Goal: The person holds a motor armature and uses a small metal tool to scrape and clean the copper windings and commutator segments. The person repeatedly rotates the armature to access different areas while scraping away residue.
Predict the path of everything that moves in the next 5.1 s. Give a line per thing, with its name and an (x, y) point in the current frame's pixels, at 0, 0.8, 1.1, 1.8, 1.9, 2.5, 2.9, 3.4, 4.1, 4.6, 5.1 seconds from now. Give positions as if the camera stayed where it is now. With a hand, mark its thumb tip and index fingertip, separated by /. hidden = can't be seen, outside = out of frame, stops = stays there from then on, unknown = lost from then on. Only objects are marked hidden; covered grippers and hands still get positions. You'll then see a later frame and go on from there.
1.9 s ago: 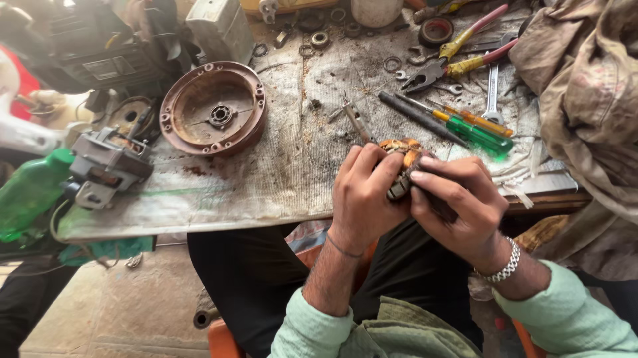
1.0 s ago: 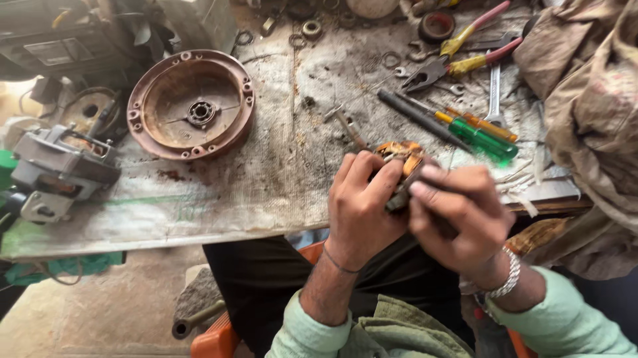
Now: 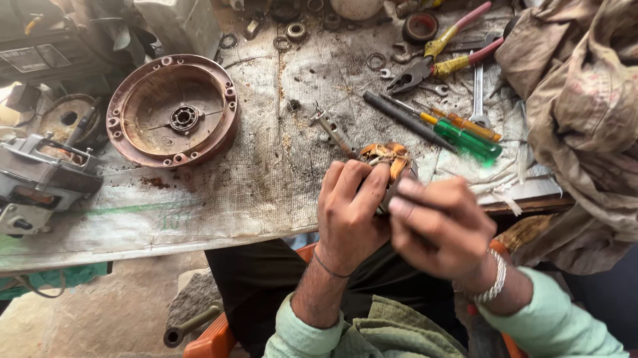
copper-wound motor armature with shaft: (385, 173) (385, 166) (378, 172) (376, 170) (377, 171) (378, 173) (379, 173) (375, 173) (368, 178) (338, 172) (338, 171)
folded dark red sandpaper piece: (407, 195) (420, 171) (418, 179) (409, 185) (412, 177) (413, 176) (405, 199) (398, 190) (448, 171) stops
left hand: (397, 196)/(388, 164) (397, 187)/(389, 154) (394, 191)/(382, 162) (396, 195)/(380, 159) (392, 193)/(380, 161) (393, 193)/(380, 162) (391, 191)/(382, 165) (388, 201)/(376, 163) (399, 191)/(365, 162) (373, 183)/(329, 152) (368, 182)/(329, 148)
right hand: (399, 209)/(400, 202) (410, 177)/(413, 166) (404, 186)/(407, 173) (401, 198)/(401, 187) (403, 191)/(403, 181) (401, 191)/(402, 184) (394, 210)/(394, 201) (400, 199)/(397, 190) (433, 169)/(434, 157) stops

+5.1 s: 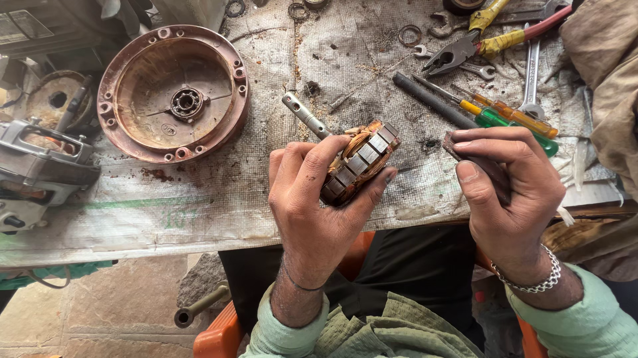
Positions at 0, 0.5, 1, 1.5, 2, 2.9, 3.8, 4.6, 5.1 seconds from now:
copper-wound motor armature with shaft: (357, 162) (359, 152) (388, 146) (387, 165) (392, 169) (392, 170) (392, 170) (391, 165) (367, 154)
folded dark red sandpaper piece: (480, 167) (484, 166) (476, 151) (486, 160) (433, 179) (440, 191) (435, 205) (437, 151) (476, 137)
left hand: (390, 175)/(348, 137) (376, 181)/(341, 122) (403, 177)/(361, 130) (418, 181)/(380, 143) (418, 192)/(390, 164) (410, 189)/(386, 163) (406, 188)/(384, 161) (407, 188)/(385, 155) (406, 161)/(361, 135)
right hand: (464, 159)/(466, 146) (474, 156)/(474, 142) (485, 155)/(484, 136) (470, 152)/(471, 132) (430, 190)/(424, 181) (419, 198)/(419, 193) (409, 215)/(406, 205) (419, 178)/(423, 160) (471, 164)/(478, 141)

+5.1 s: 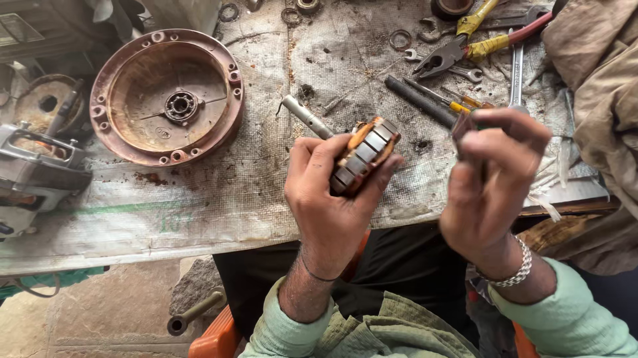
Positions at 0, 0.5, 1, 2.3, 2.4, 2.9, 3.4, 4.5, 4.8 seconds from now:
copper-wound motor armature with shaft: (361, 155) (361, 136) (355, 136) (355, 137) (353, 136) (343, 141) (337, 142) (347, 146) (355, 148)
folded dark red sandpaper piece: (466, 137) (426, 182) (420, 188) (407, 205) (410, 198) (440, 187) (441, 170) (439, 175) (440, 177)
left hand: (399, 162)/(354, 137) (397, 133)/(354, 114) (389, 128)/(351, 113) (388, 130)/(351, 116) (387, 134)/(350, 118) (323, 150)/(326, 116) (330, 161)/(311, 115) (355, 159)/(334, 117) (358, 173)/(344, 123)
right hand: (462, 164)/(468, 142) (371, 222)/(399, 201) (366, 220)/(392, 203) (360, 242)/(378, 221) (367, 230)/(385, 209) (408, 186)/(428, 159) (410, 184)/(433, 153) (408, 186)/(429, 157) (422, 183)/(430, 159)

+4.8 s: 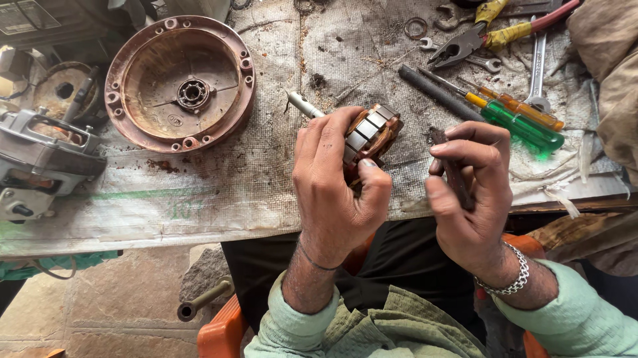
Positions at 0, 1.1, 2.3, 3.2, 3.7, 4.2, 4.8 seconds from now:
copper-wound motor armature with shaft: (366, 139) (378, 149) (381, 151) (377, 146) (380, 145) (389, 150) (388, 148)
folded dark red sandpaper piece: (453, 171) (436, 161) (445, 169) (459, 126) (466, 159) (473, 169) (468, 152)
left hand: (368, 165)/(354, 114) (393, 167)/(368, 115) (395, 166)/(370, 111) (393, 156)/(369, 106) (417, 177)/(378, 109) (420, 189)/(391, 124) (421, 186)/(391, 123)
right hand: (433, 177)/(442, 152) (421, 170)/(413, 145) (429, 157)/(433, 139) (467, 137)/(483, 101) (432, 158)/(446, 140) (437, 158)/(451, 149) (434, 148)/(447, 140)

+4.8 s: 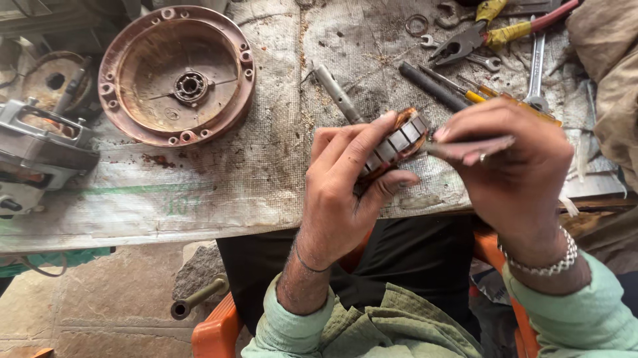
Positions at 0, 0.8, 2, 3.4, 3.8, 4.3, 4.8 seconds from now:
copper-wound motor armature with shaft: (387, 145) (359, 138) (369, 138) (397, 159) stops
folded dark red sandpaper piece: (467, 150) (478, 183) (505, 122) (495, 139) (515, 137) (496, 146) (465, 164)
left hand: (419, 184)/(390, 120) (377, 148)/(349, 108) (363, 174)/(353, 112) (424, 183)/(402, 131) (424, 184)/(402, 133) (427, 183)/(402, 131) (420, 188)/(405, 132)
right hand: (432, 146)/(446, 138) (443, 196)/(483, 166) (469, 138)/(514, 112) (509, 127)/(483, 123) (555, 118)/(518, 135) (457, 157)/(467, 133) (430, 179)/(440, 161)

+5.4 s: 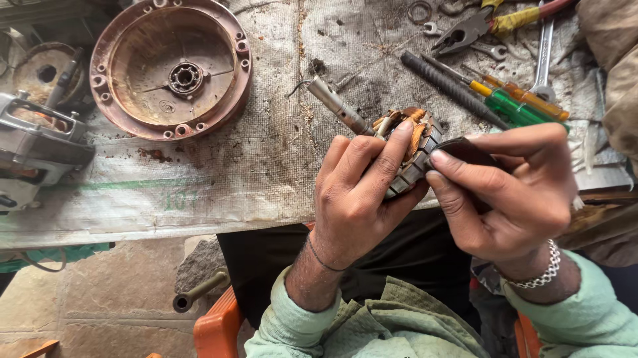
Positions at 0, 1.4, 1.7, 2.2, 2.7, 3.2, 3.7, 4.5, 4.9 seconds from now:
folded dark red sandpaper piece: (471, 159) (457, 162) (446, 186) (455, 182) (462, 154) (458, 172) (443, 188) (437, 193) (455, 157)
left hand: (421, 183)/(407, 122) (413, 185)/(401, 124) (408, 183)/(402, 120) (412, 183)/(405, 122) (415, 181)/(402, 127) (412, 183)/(400, 126) (403, 185)/(399, 125) (404, 183)/(399, 124) (413, 183)/(401, 124)
right hand: (431, 177)/(437, 161) (422, 173)/(431, 162) (411, 194)/(419, 188) (416, 187)/(423, 184) (426, 171)/(435, 163) (425, 180)/(434, 170) (410, 194)/(418, 186) (416, 191)/(422, 184) (427, 173)/(435, 166)

